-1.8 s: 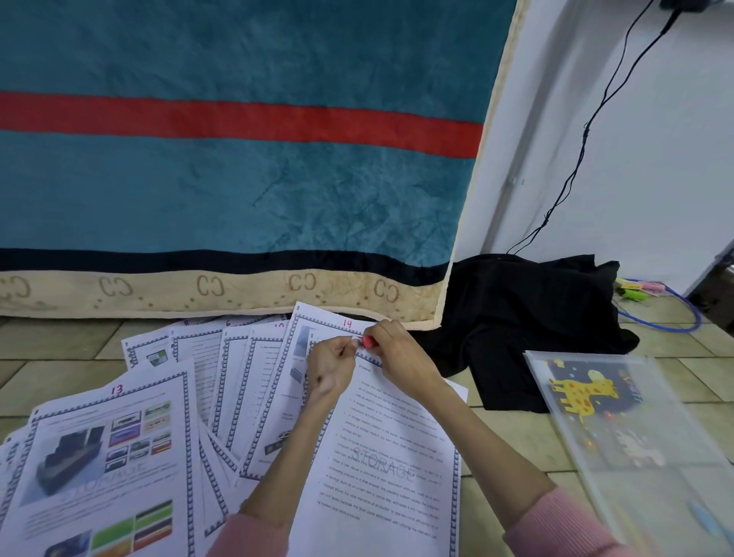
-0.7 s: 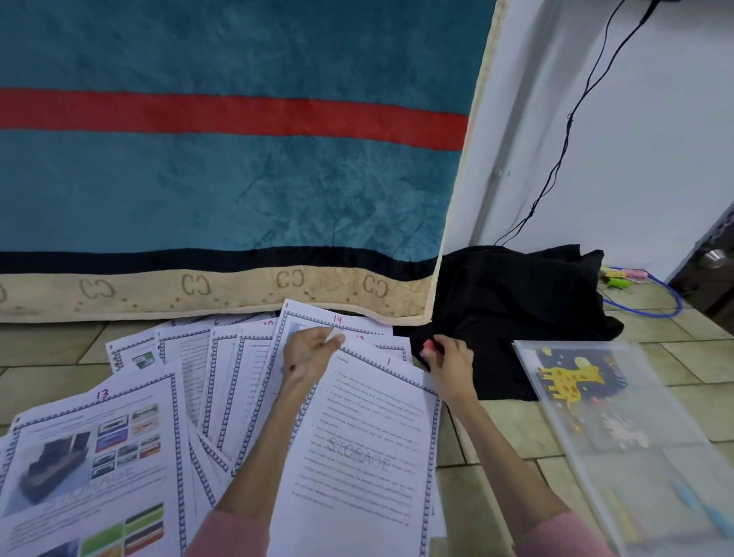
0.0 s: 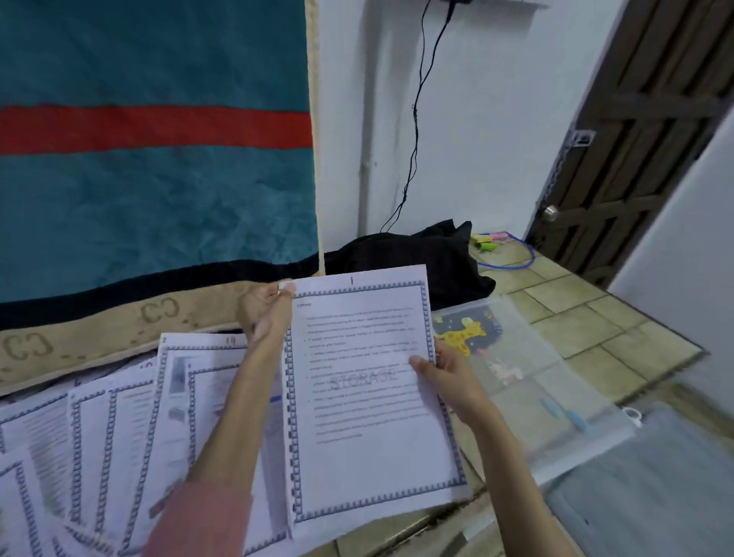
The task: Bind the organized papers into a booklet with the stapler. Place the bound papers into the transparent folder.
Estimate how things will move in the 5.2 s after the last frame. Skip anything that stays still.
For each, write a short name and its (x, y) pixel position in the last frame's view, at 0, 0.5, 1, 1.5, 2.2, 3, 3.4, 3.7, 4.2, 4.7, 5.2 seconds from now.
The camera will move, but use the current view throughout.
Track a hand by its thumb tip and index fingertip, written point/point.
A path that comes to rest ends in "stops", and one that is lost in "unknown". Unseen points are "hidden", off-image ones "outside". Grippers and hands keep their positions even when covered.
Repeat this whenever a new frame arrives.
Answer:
paper booklet numbered 1: (369, 393) (512, 362) (480, 383) (443, 379) stops
sheet numbered 9: hidden hidden hidden hidden hidden (209, 344) (209, 344) (209, 344) (209, 344) (153, 479) (149, 477)
sheet numbered 12: (229, 442) (229, 442) (229, 442) (229, 442) (229, 442) (229, 442) (229, 442) (229, 442) (284, 456) (289, 460) (301, 452)
sheet numbered 14: (172, 425) (172, 425) (172, 425) (172, 425) (172, 425) (172, 425) (172, 425) (172, 425) (172, 425) (163, 482) outside
left hand: (291, 283)/(285, 288) (456, 376)/(453, 370) (420, 361)/(417, 343) (445, 385)/(432, 355) (148, 453)/(131, 436) (119, 481)/(94, 468) (124, 451)/(101, 444) (103, 451)/(101, 447) (177, 445)/(154, 439) (173, 445)/(158, 454) (134, 435)/(172, 452)
right hand: (413, 359)/(403, 344) (546, 339)/(545, 335) (507, 367)/(522, 352) (464, 362)/(473, 343) (197, 454)/(194, 415) (189, 490)/(193, 448) (205, 476)/(207, 471) (209, 475)/(210, 476) (320, 425)/(351, 396) (317, 431)/(340, 412) (169, 444)/(185, 422)

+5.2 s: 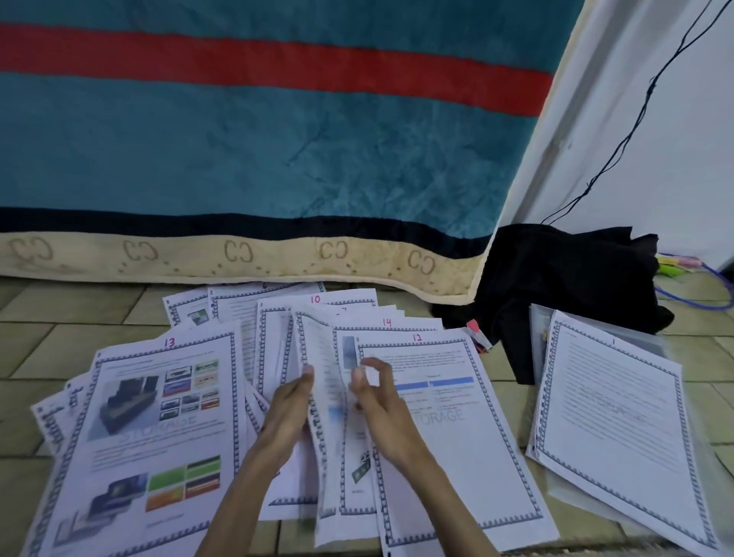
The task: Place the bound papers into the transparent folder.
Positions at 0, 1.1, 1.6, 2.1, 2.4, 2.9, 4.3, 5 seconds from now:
sheet numbered 6: (234, 308) (234, 308) (234, 308) (234, 308) (234, 308) (234, 308) (213, 317) (194, 321)
sheet numbered 9: (315, 390) (336, 387) hidden hidden hidden hidden hidden hidden
sheet numbered 11: hidden hidden hidden (162, 304) (186, 427) stops
sheet numbered 13: (149, 442) (149, 442) (166, 437) (100, 432) (106, 440) (108, 435) (72, 449) (72, 449)
sheet numbered 15: hidden hidden (281, 448) (248, 391) (247, 403) (335, 439) (361, 433) (361, 433)
left hand: (314, 353)/(331, 376) (301, 343)/(300, 343) (161, 390)/(86, 403) outside (74, 400)/(48, 395) (81, 401)/(76, 379) (164, 318)/(162, 320) (156, 334)/(147, 333)
right hand: (349, 373)/(354, 357) (342, 380)/(346, 336) (251, 420)/(264, 388) (285, 397)/(271, 404) (275, 398)/(278, 411) (370, 448)/(348, 394) (249, 423)/(262, 377) (248, 422)/(260, 376)

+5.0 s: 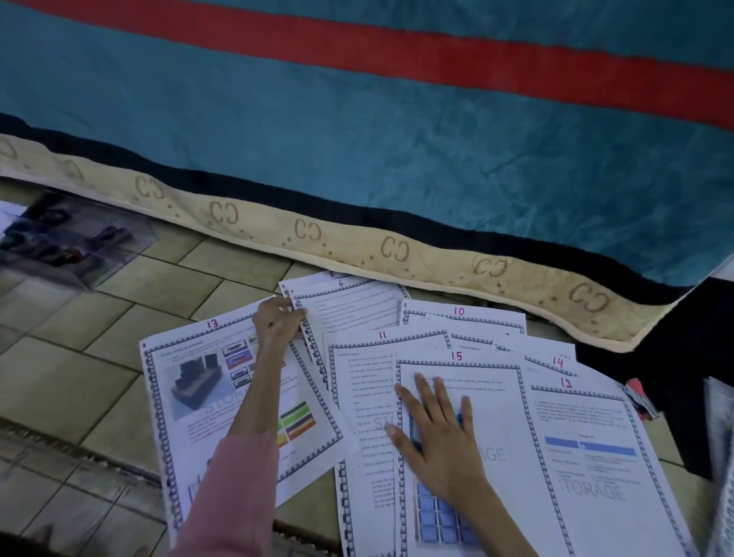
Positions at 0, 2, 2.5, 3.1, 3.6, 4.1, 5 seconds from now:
sheet numbered 6: (350, 310) hidden (426, 408) (480, 461) (412, 441) (419, 437) (416, 432)
sheet numbered 7: (466, 359) (466, 359) (466, 359) (466, 359) (466, 359) (466, 359) (483, 345)
sheet numbered 14: (545, 358) (545, 358) (545, 358) (545, 358) (521, 378) (538, 379) (606, 388)
right hand: (392, 425)/(399, 378) (338, 378)/(350, 353) (462, 393)/(477, 359) (528, 452)/(526, 440) (516, 384)/(522, 341) (518, 393)/(530, 318) (557, 340)/(541, 369)

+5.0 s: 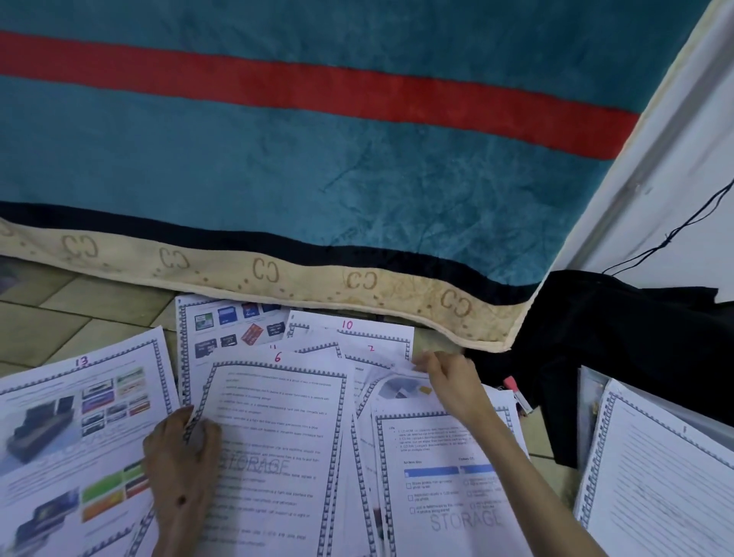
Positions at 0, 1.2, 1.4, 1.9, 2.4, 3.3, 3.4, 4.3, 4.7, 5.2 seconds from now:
sheet numbered 6: (270, 465) (248, 437) (187, 402) (274, 418) (338, 442) (373, 463) (372, 464) (368, 457) stops
sheet numbered 7: (373, 358) (453, 233) (474, 311) (438, 423) (348, 294) (281, 469) (277, 468) (269, 460) stops
sheet numbered 8: (229, 330) (229, 330) (229, 330) (229, 330) (229, 330) (217, 332) (217, 329) (188, 341) (156, 360) (156, 366)
left hand: (206, 421)/(194, 416) (192, 380)/(184, 383) (129, 344)/(109, 348) (217, 342)/(221, 345) (280, 375)/(267, 355) (170, 343)/(174, 343) (170, 349)/(168, 346) (134, 332)/(135, 357) (116, 354)/(107, 363) (117, 387)/(111, 399)
right hand: (422, 347)/(415, 378) (610, 138)/(574, 113) (624, 174)/(602, 158) (469, 286)/(458, 282) (445, 291)/(401, 309) (401, 433)/(412, 421) (401, 441)/(406, 431) (395, 440)/(403, 420) (394, 441)/(398, 422) (394, 440)/(397, 424)

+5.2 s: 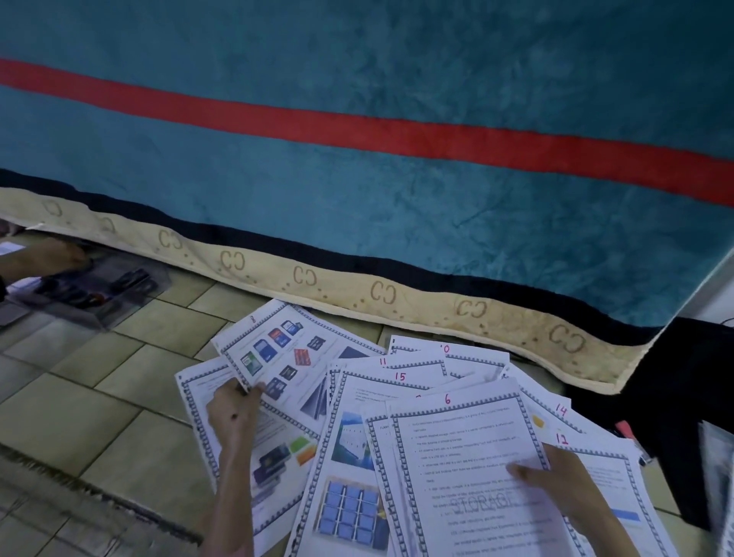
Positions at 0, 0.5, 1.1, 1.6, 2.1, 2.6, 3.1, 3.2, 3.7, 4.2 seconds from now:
sheet numbered 6: (476, 482) (480, 491) (483, 475) (471, 480) (501, 449) (559, 496) (574, 501) (573, 512) (549, 550) (572, 545)
sheet numbered 7: (384, 471) (382, 469) (391, 430) (476, 357) (499, 309) (535, 348) (576, 392) (568, 395) (522, 445) (552, 437)
sheet numbered 8: (292, 368) (242, 340) (430, 422) (479, 376) (489, 333) hidden hidden hidden hidden hidden
sheet numbered 9: hidden hidden hidden hidden hidden hidden hidden hidden (451, 390) (468, 392)
sheet numbered 11: (378, 365) (378, 365) (378, 365) (378, 365) (378, 365) (358, 373) (309, 398) (307, 391) stops
sheet numbered 15: (350, 471) (350, 471) (350, 471) (350, 471) (350, 471) (350, 471) (350, 471) (350, 471) (342, 450) (307, 484)
left hand: (259, 382)/(251, 392) (186, 277)/(181, 278) (374, 361)/(363, 360) (398, 382)/(400, 384) (362, 394)/(362, 388) (365, 400)/(348, 398) (279, 387)/(257, 381) (285, 381)/(253, 364) (396, 405)/(391, 380) (467, 430)/(494, 442)
right hand: (505, 467)/(506, 451) (516, 463)/(510, 451) (526, 455)/(512, 437) (528, 485)/(503, 452) (549, 432)/(542, 428) (600, 494)/(607, 500) (605, 496)/(616, 507) (615, 510)/(619, 502) (598, 553)/(599, 543) outside/(611, 528)

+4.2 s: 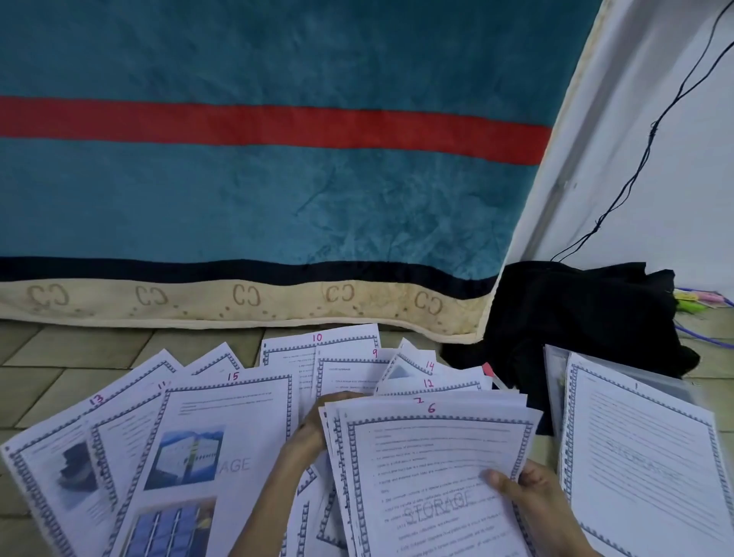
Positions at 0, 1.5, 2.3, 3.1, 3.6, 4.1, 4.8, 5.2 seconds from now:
sheet numbered 6: (442, 494) (446, 485) (325, 466) (264, 441) (311, 436) (402, 459) (393, 462) (393, 460)
sheet numbered 7: (419, 400) hidden (260, 387) (193, 340) (238, 335) (315, 341) (414, 349) (403, 350)
sheet numbered 9: (347, 377) (235, 410) (208, 465) (173, 374) (219, 355) hidden hidden hidden
sheet numbered 10: (298, 358) (298, 358) (298, 358) (298, 358) (298, 358) (298, 358) (294, 388) (326, 329)
left hand: (351, 414)/(371, 419) (145, 349)/(145, 364) (197, 382)/(217, 397) (202, 412)/(218, 397) (226, 379)/(249, 380) (255, 446)/(237, 408) (291, 349)/(272, 335) (309, 302)/(307, 290)
right hand: (486, 502)/(474, 464) (481, 459)/(479, 446) (363, 447)/(373, 426) (312, 456)/(313, 431) (340, 441)/(355, 411) (428, 464)/(430, 452) (427, 492)/(422, 451) (422, 474)/(424, 452)

